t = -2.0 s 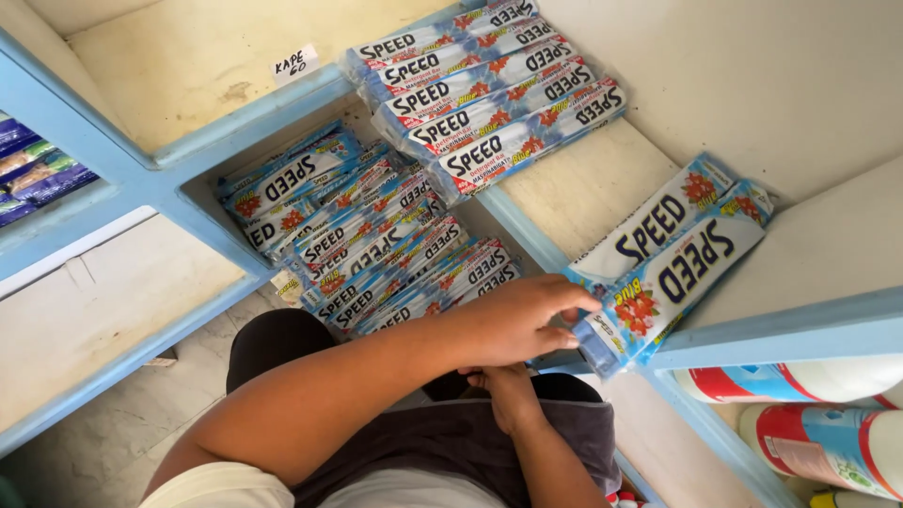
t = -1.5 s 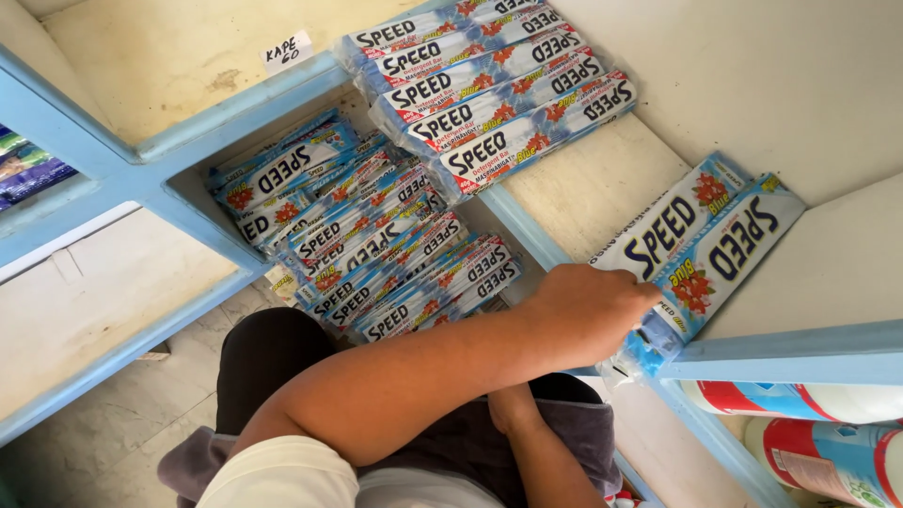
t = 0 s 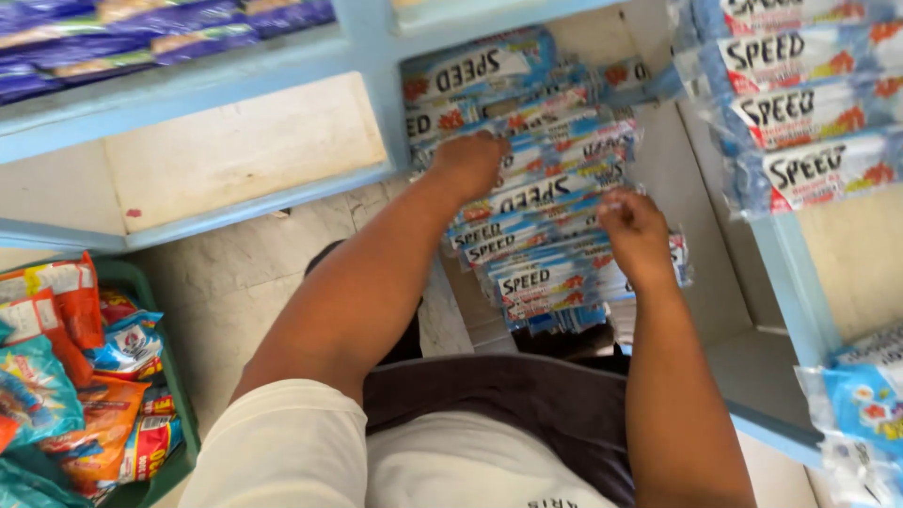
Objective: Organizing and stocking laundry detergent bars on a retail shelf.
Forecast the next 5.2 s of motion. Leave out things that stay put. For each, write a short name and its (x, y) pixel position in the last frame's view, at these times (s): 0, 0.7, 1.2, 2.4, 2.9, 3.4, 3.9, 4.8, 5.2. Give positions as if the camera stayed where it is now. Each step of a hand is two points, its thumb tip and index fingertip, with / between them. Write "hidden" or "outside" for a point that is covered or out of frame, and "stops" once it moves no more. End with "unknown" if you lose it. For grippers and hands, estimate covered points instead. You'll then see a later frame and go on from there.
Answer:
long Speed detergent bar: hidden hidden hidden hidden (557, 188) (560, 204) (571, 249) (850, 188) (878, 191)
left hand: (494, 179)/(505, 152) (464, 200)/(482, 165) (469, 196)/(492, 153) (470, 195)/(479, 175) (490, 204)/(512, 183) (510, 242)/(527, 226) (536, 210)/(535, 196) (575, 247)/(602, 230) (584, 245)/(606, 225)
right hand: (601, 215)/(604, 209) (591, 208)/(595, 197) (577, 214)/(581, 200) (570, 226)/(575, 209) (570, 204)/(562, 202) (555, 191)/(545, 194) (586, 253)/(591, 226) outside outside

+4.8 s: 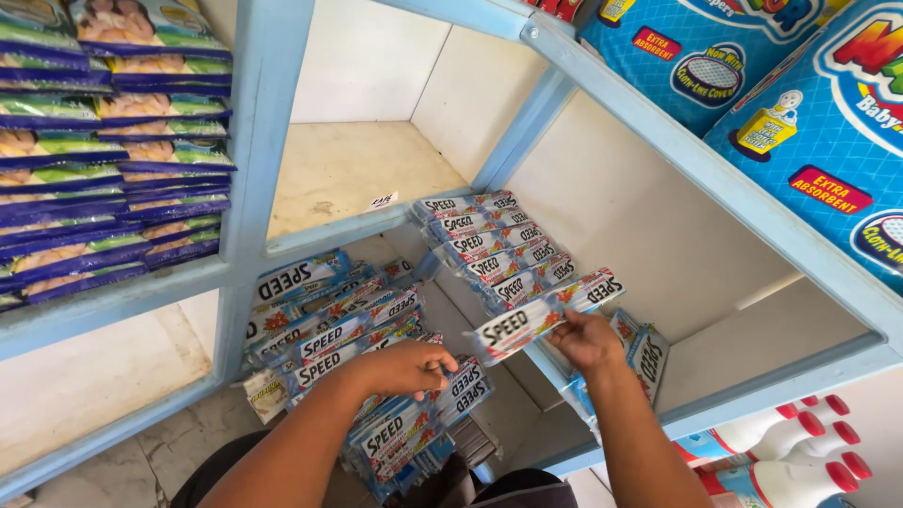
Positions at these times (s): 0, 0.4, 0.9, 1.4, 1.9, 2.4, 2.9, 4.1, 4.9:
long Speed detergent bar: (427, 411) (427, 411) (427, 411) (427, 411) (427, 411) (427, 411) (419, 403) (530, 337) (572, 327)
left hand: (446, 386)/(454, 371) (443, 388)/(449, 371) (410, 370)/(421, 362) (393, 355)/(407, 348) (386, 358)/(405, 343) (384, 364)/(399, 355) (385, 366)/(399, 359) (448, 372)/(460, 370) (531, 354)/(535, 335)
right hand: (568, 310)/(560, 300) (576, 313)/(572, 307) (558, 310)/(552, 305) (570, 289)/(575, 279) (451, 400)/(453, 405) (415, 398)/(427, 402) (438, 400)/(435, 403) (553, 334)/(554, 336) (593, 315)/(592, 317)

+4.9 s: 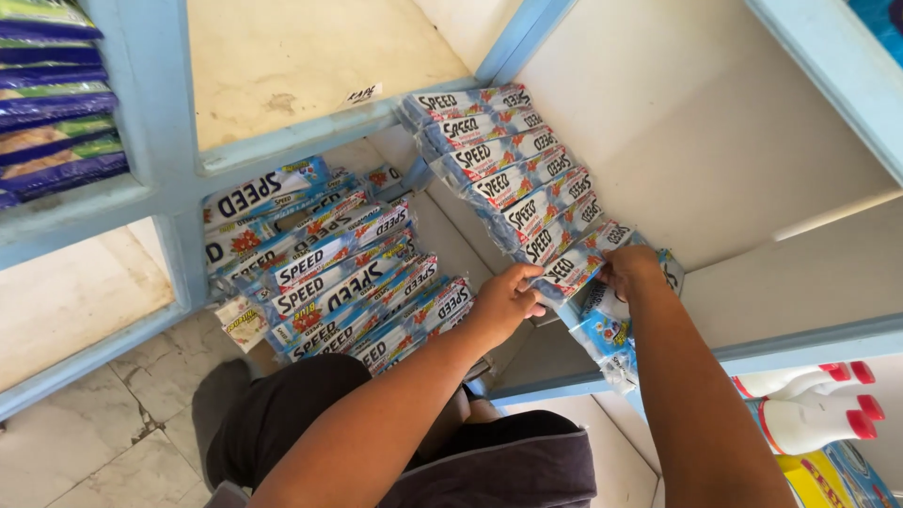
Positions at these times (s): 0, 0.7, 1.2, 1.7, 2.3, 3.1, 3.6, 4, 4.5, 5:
long Speed detergent bar: (413, 360) (413, 360) (413, 360) (413, 360) (424, 344) (444, 335) (526, 282) (550, 266) (539, 249) (536, 242)
left hand: (535, 295)/(541, 272) (535, 293)/(539, 276) (531, 290)/(530, 249) (425, 262)/(424, 251) (394, 285)/(400, 274) (383, 300)/(390, 289) (415, 318)/(419, 299) (474, 301)/(484, 262) (503, 278)/(505, 254) (507, 271)/(501, 247)
right hand: (606, 246)/(603, 248) (600, 249)/(594, 233) (596, 236)/(596, 222) (466, 303)/(463, 305) (443, 332)/(442, 337) (439, 333)/(449, 339) (529, 271)/(527, 262) (575, 252)/(572, 248) (560, 243)/(557, 245) (531, 255)/(538, 230)

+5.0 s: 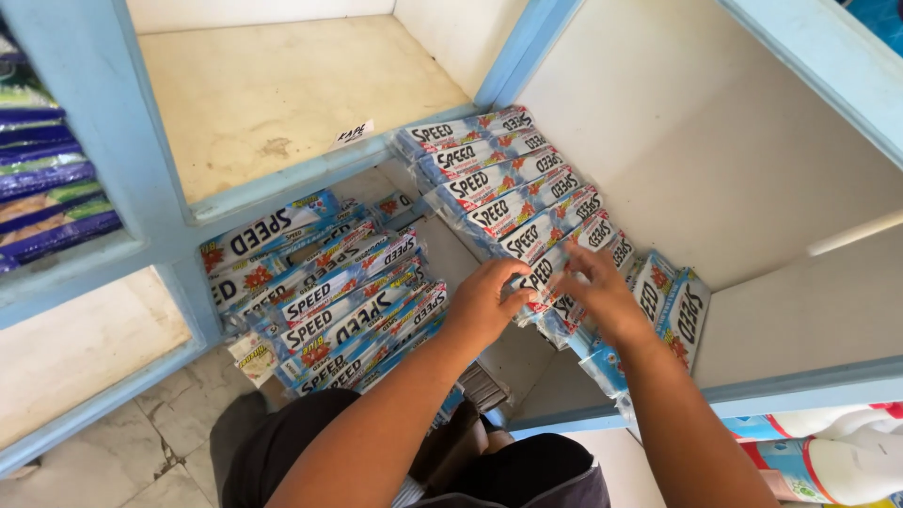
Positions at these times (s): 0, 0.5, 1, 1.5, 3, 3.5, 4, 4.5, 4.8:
long Speed detergent bar: (563, 260) (564, 254) (580, 246) stops
long Speed detergent bar: hidden hidden hidden hidden (414, 356) (406, 352) (574, 297) (605, 287) (607, 279)
left hand: (533, 293)/(525, 269) (524, 287)/(515, 259) (463, 276)/(464, 260) (430, 314)/(435, 297) (401, 353)/(408, 336) (395, 349)/(404, 332) (454, 359)/(455, 342) (553, 311)/(561, 286) (575, 320)/(584, 290)
right hand: (558, 274)/(564, 247) (533, 301)/(547, 258) (543, 282)/(552, 252) (461, 346)/(459, 348) (438, 340)/(440, 342) (415, 344)/(420, 338) (589, 300)/(592, 294) (634, 270)/(634, 265) (631, 267)/(634, 258)

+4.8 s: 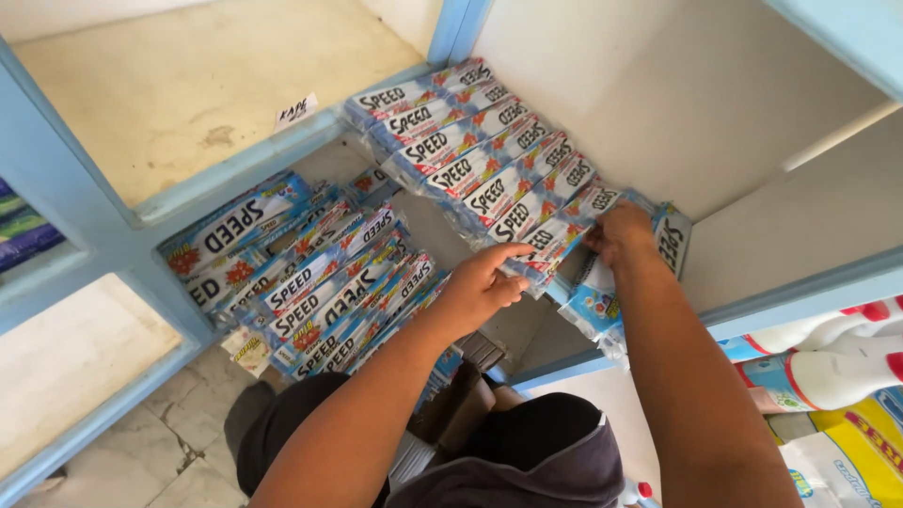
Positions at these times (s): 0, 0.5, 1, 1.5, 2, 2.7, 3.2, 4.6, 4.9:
long Speed detergent bar: (329, 261) (329, 261) (329, 261) (329, 261) (329, 261) (329, 261) (329, 261) (339, 275) (312, 289)
left hand: (524, 286)/(531, 253) (534, 289)/(546, 264) (521, 278)/(533, 256) (408, 242)/(410, 211) (320, 262)/(323, 241) (267, 299)/(267, 270) (266, 319)/(271, 300) (317, 298)/(322, 264) (276, 309)/(287, 280)
right hand: (596, 215)/(599, 204) (596, 209)/(599, 189) (586, 203)/(585, 189) (579, 184)/(579, 164) (378, 337)/(374, 322) (359, 325)/(355, 310) (362, 334)/(355, 317) (379, 284)/(366, 295) (364, 293)/(356, 297)

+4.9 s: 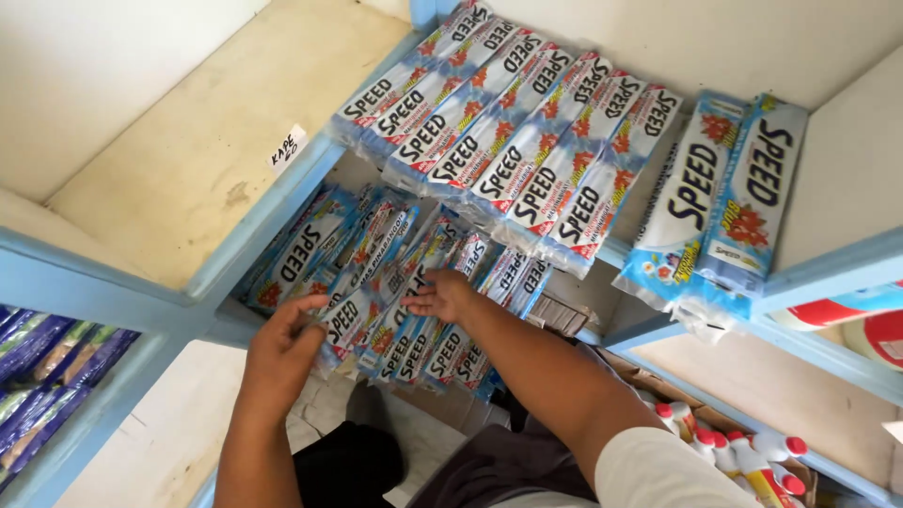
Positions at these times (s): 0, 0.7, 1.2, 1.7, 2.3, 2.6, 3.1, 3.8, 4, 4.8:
long Speed detergent bar: (374, 286) (380, 407) outside outside (443, 478) (448, 414) (420, 403) (434, 377) (426, 378) (416, 377)
left hand: (323, 330)/(327, 300) (328, 488)/(336, 458) outside outside (431, 456)/(438, 444) (450, 425)/(457, 416) (454, 426)/(459, 411) (469, 404)/(482, 395) (461, 413)/(476, 404) (460, 413)/(465, 404)
right hand: (429, 273)/(426, 276) (415, 307)/(407, 312) (476, 383)/(471, 379) (516, 345)/(506, 344) (484, 289)/(450, 268) (486, 243)/(458, 213) (478, 230)/(445, 206) (328, 180)/(285, 154) (333, 171)/(298, 146) (395, 196)/(344, 185)

